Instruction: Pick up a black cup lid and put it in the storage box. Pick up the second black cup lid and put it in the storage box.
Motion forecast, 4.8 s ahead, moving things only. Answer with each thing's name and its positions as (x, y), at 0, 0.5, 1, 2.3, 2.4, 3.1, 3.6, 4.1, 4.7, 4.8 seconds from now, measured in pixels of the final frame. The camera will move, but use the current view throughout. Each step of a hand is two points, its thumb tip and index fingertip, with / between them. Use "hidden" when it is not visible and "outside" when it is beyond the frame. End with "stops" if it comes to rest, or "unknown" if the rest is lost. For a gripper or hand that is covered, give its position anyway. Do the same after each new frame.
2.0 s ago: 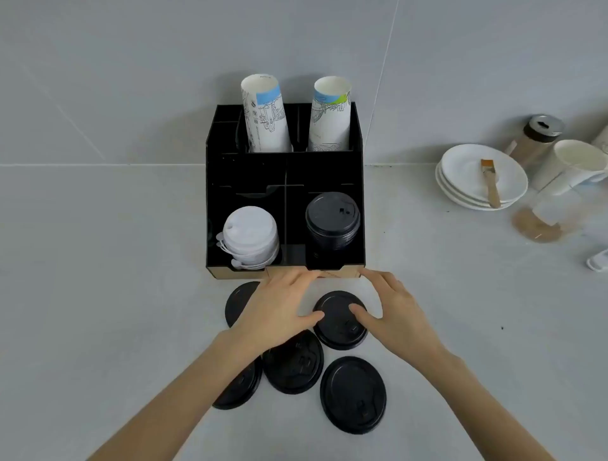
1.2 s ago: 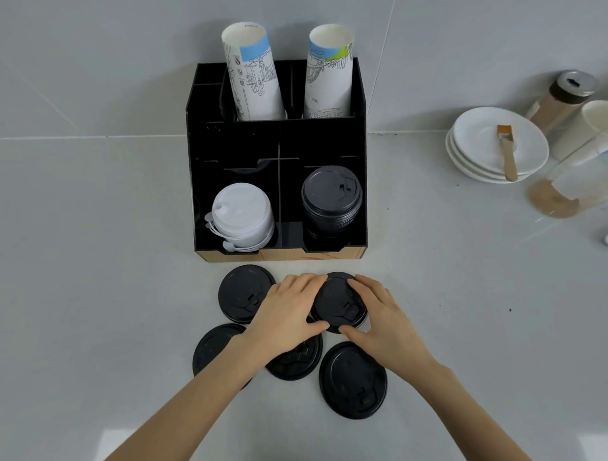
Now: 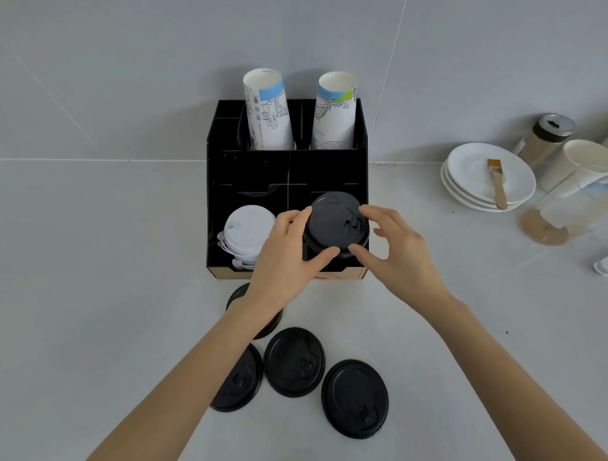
black cup lid: (336, 221) (338, 205) (337, 212) (335, 216) (335, 216) (335, 216) hidden hidden hidden hidden
black cup lid: (295, 361) (295, 361) (295, 361) (293, 363) (294, 362) (309, 322) (336, 225) (339, 203) (338, 211) (338, 211)
left hand: (336, 246)/(310, 201) (339, 225)/(312, 190) (336, 232)/(312, 197) (287, 379)/(285, 324) (286, 380)/(285, 326) (301, 337)/(301, 295) (325, 250)/(325, 219) (331, 222)/(327, 200) (335, 230)/(324, 204) (334, 230)/(325, 203)
right hand: (351, 245)/(357, 206) (351, 222)/(354, 188) (352, 230)/(352, 197) (301, 382)/(302, 329) (302, 381)/(301, 330) (319, 339)/(321, 294) (349, 252)/(352, 213) (352, 219)/(346, 190) (353, 228)/(345, 199) (353, 227)/(345, 199)

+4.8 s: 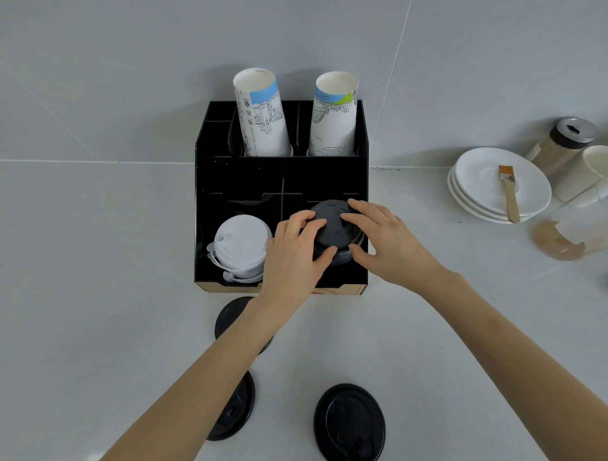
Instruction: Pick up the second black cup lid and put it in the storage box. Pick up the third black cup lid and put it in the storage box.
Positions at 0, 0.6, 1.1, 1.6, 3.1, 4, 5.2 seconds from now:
black cup lid: (350, 424) (350, 424) (350, 424) (349, 418) (331, 306) (335, 218) (333, 222)
left hand: (331, 246)/(321, 216) (321, 290)/(317, 256) (334, 398)/(337, 341) (334, 453)/(350, 385) (329, 335)/(306, 283) (326, 237)/(309, 203) (272, 263)/(267, 235)
right hand: (351, 242)/(343, 211) (359, 279)/(353, 240) (368, 374)/(365, 329) (356, 453)/(357, 391) (341, 338)/(347, 293) (350, 236)/(350, 200) (325, 255)/(317, 216)

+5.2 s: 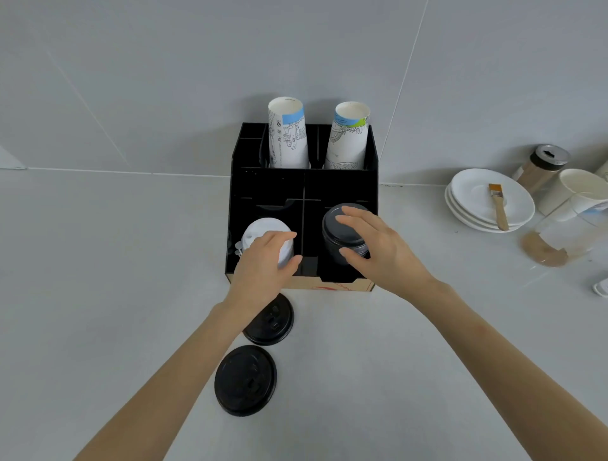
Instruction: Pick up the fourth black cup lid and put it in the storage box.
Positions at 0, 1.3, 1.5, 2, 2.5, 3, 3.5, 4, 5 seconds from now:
black cup lid: (269, 319) (268, 318) (273, 320) (296, 322) (315, 301) (344, 249) (352, 221) stops
left hand: (297, 253)/(293, 230) (261, 331)/(253, 296) (265, 334)/(260, 297) (294, 339)/(290, 290) (318, 317)/(305, 271) (342, 263)/(328, 224) (351, 238)/(336, 204) stops
right hand: (343, 246)/(337, 214) (278, 332)/(282, 295) (287, 334)/(289, 296) (313, 336)/(308, 293) (333, 315)/(333, 276) (355, 263)/(359, 225) (361, 235)/(364, 200) (362, 239)/(366, 207) (363, 241)/(366, 210)

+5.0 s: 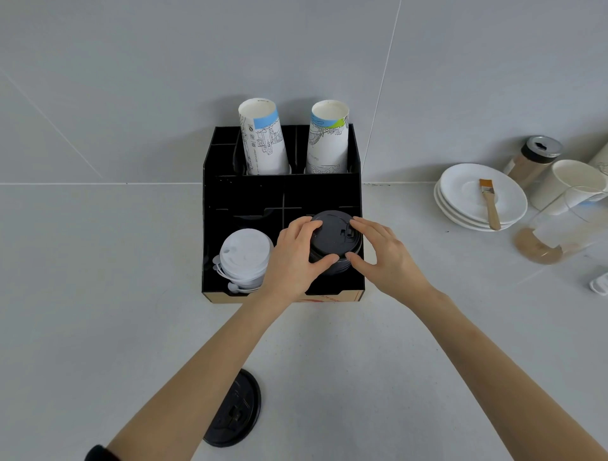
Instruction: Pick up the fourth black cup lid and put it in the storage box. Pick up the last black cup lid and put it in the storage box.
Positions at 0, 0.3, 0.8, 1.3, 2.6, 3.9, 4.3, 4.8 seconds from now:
black cup lid: (231, 408) (231, 408) (231, 408) (231, 408) (252, 375) (333, 233) stops
left hand: (335, 253)/(319, 218) (334, 253)/(319, 217) (295, 265)/(283, 232) (232, 353)/(222, 313) (242, 398)/(231, 351) (326, 251)/(310, 217) stops
right hand: (347, 252)/(350, 218) (348, 251)/(349, 219) (331, 264)/(330, 230) (270, 351)/(265, 311) (265, 393)/(261, 347) (345, 251)/(349, 213) (342, 247)/(349, 209) (339, 252)/(349, 212)

